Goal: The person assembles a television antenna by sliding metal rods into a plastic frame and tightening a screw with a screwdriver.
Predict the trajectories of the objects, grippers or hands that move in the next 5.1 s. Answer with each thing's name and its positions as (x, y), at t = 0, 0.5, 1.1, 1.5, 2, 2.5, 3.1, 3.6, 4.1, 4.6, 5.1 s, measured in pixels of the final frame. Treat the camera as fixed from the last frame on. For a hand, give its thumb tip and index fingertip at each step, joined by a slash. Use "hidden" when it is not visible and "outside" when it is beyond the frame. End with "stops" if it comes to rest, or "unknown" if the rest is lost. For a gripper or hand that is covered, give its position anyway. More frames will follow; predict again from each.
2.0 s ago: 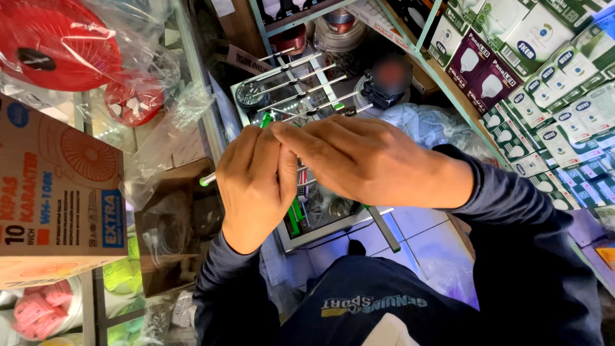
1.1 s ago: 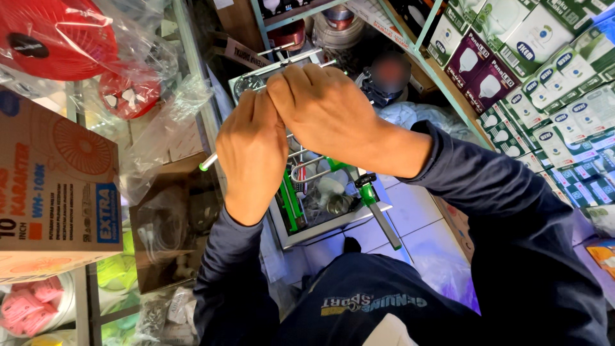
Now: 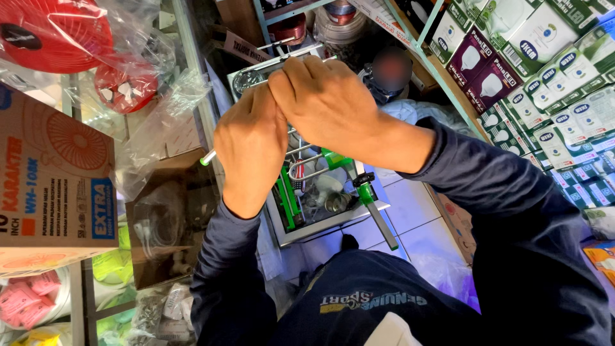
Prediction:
silver metal rod: (231, 135) (234, 134) (239, 141) (247, 124) (238, 129) (234, 122) (256, 99) (218, 121) (232, 80) (239, 113) (241, 112)
left hand: (279, 97)/(274, 93) (275, 102)/(266, 96) (270, 104)/(261, 106) (271, 102)/(260, 97) (283, 99)/(274, 99) (276, 108)/(268, 108) (261, 97)/(256, 101) (93, 108)/(141, 114) (134, 107)/(96, 76) (282, 109)/(286, 76) (280, 97)/(275, 98)
right hand: (287, 99)/(293, 90) (278, 100)/(288, 92) (281, 102)/(288, 87) (289, 106)/(280, 86) (290, 100)/(300, 90) (293, 105)/(301, 97) (315, 79)/(290, 68) (290, 115)/(279, 113) (281, 96)/(295, 90) (306, 104)/(308, 92) (293, 109)/(302, 90)

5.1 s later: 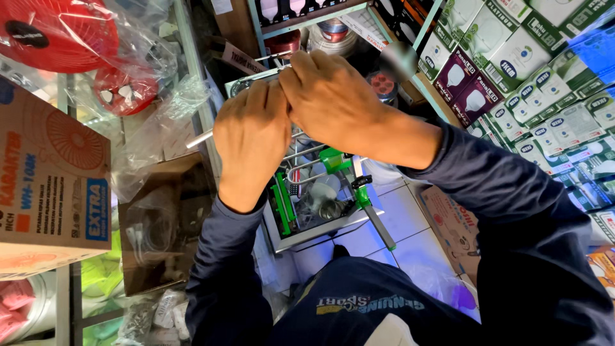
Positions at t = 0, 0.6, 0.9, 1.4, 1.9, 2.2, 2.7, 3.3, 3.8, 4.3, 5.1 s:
silver metal rod: (245, 115) (240, 125) (242, 127) (225, 123) (229, 126) (228, 125) (251, 102) (244, 109) (252, 81) hidden hidden
left hand: (282, 102)/(278, 102) (277, 98)/(270, 86) (277, 104)/(271, 103) (253, 92)/(244, 75) (256, 94)/(256, 83) (262, 95)/(261, 86) (269, 95)/(267, 88) (266, 88)/(266, 81) (253, 85)/(252, 84) (239, 104)/(223, 129) (269, 122)/(262, 132)
right hand: (294, 113)/(303, 95) (291, 107)/(290, 88) (286, 102)/(289, 88) (278, 97)/(262, 72) (276, 89)/(256, 61) (282, 102)/(256, 67) (278, 95)/(276, 69) (287, 92)/(275, 68) (354, 60)/(339, 53) unknown

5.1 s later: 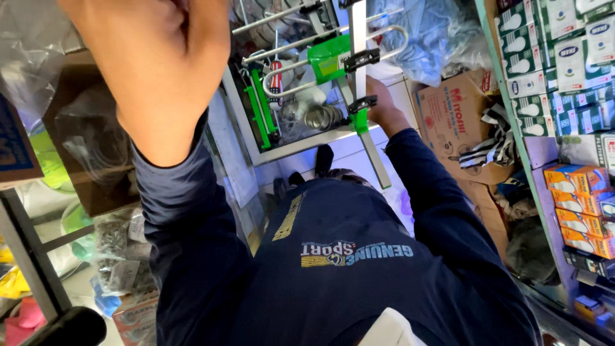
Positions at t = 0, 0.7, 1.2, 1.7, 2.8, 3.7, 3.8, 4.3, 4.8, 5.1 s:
TV antenna with green plastic parts: (333, 58) (333, 58) (333, 58) (333, 58) (333, 58) (333, 58) (333, 58) (333, 58) (338, 32) (333, 35)
left hand: (192, 3)/(182, 27) outside unknown
right hand: (355, 101)/(351, 87) (344, 87)/(340, 77) (348, 83)/(344, 76) (346, 83)/(344, 78) (397, 73)/(395, 68) outside outside outside stops

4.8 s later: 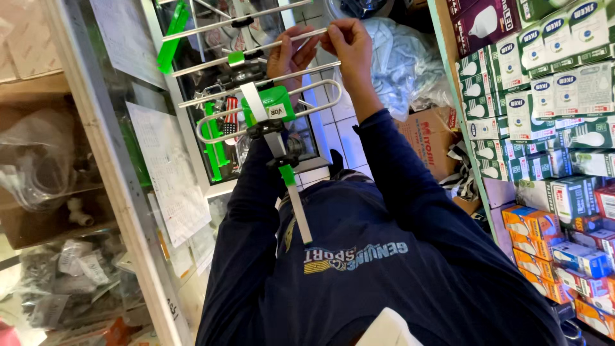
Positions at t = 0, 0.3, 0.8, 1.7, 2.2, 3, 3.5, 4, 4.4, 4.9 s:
TV antenna with green plastic parts: (266, 100) (264, 100) (263, 97) (265, 95) (264, 96) (262, 98) (263, 110) (252, 121) (259, 119) (261, 109)
left hand: (284, 39)/(296, 27) (284, 40)/(298, 32) (283, 36)/(298, 28) (281, 35)/(304, 23) (275, 34)/(303, 24) (279, 35)/(302, 21) (278, 46)/(297, 40) (257, 143)/(254, 137) (240, 147)/(235, 133) (261, 134)/(260, 135)
right hand: (333, 27)/(333, 25) (331, 27)/(330, 27) (331, 27)/(321, 22) (329, 27)/(310, 32) (333, 21)/(311, 29) (330, 25)/(318, 37) (345, 43)/(317, 44) (283, 122)/(276, 114) (276, 125)/(268, 118) (264, 144)/(263, 137)

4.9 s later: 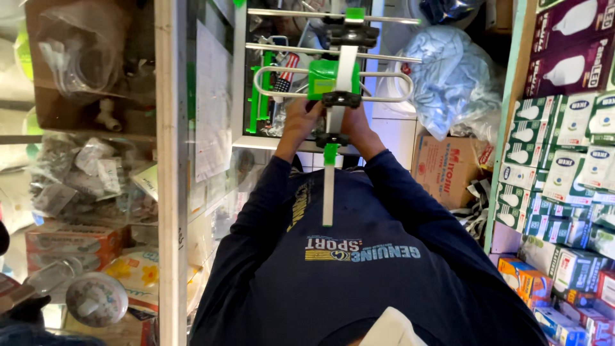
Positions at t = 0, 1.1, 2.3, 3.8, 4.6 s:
TV antenna with green plastic parts: (333, 77) (342, 70) (320, 53) (316, 50) (311, 45)
left hand: (322, 102)/(319, 103) (237, 9)/(235, 6) outside outside outside
right hand: (324, 112)/(325, 105) (390, 88)/(392, 80) (403, 39)/(400, 24) (385, 50)/(392, 21) (387, 50)/(394, 21)

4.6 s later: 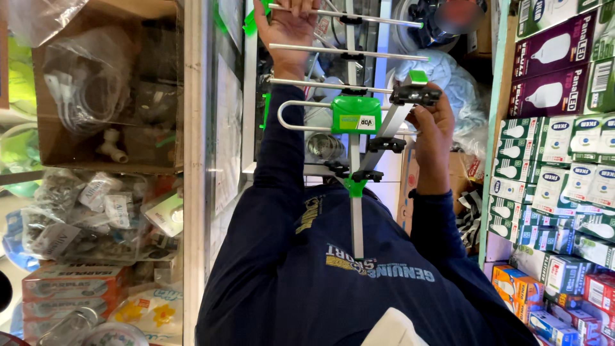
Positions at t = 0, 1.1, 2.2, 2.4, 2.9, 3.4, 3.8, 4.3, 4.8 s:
TV antenna with green plastic parts: (356, 111) (357, 116) (360, 134) stops
silver metal rod with green end caps: hidden hidden hidden hidden hidden (214, 157) (383, 269) (507, 254) outside
left hand: outside/(284, 12) (241, 20)/(261, 17) (271, 100)/(269, 93) (275, 90)/(270, 87) (259, 84)/(252, 84) (218, 161)/(217, 151) (436, 264)/(434, 263) (614, 259)/(585, 236) outside/(599, 251)
right hand: (419, 109)/(426, 82) (423, 107)/(430, 80) (433, 145)/(419, 133) (443, 157)/(426, 145) (452, 161)/(435, 152) (464, 155)/(453, 147) (611, 278)/(605, 235) outside (613, 226)/outside

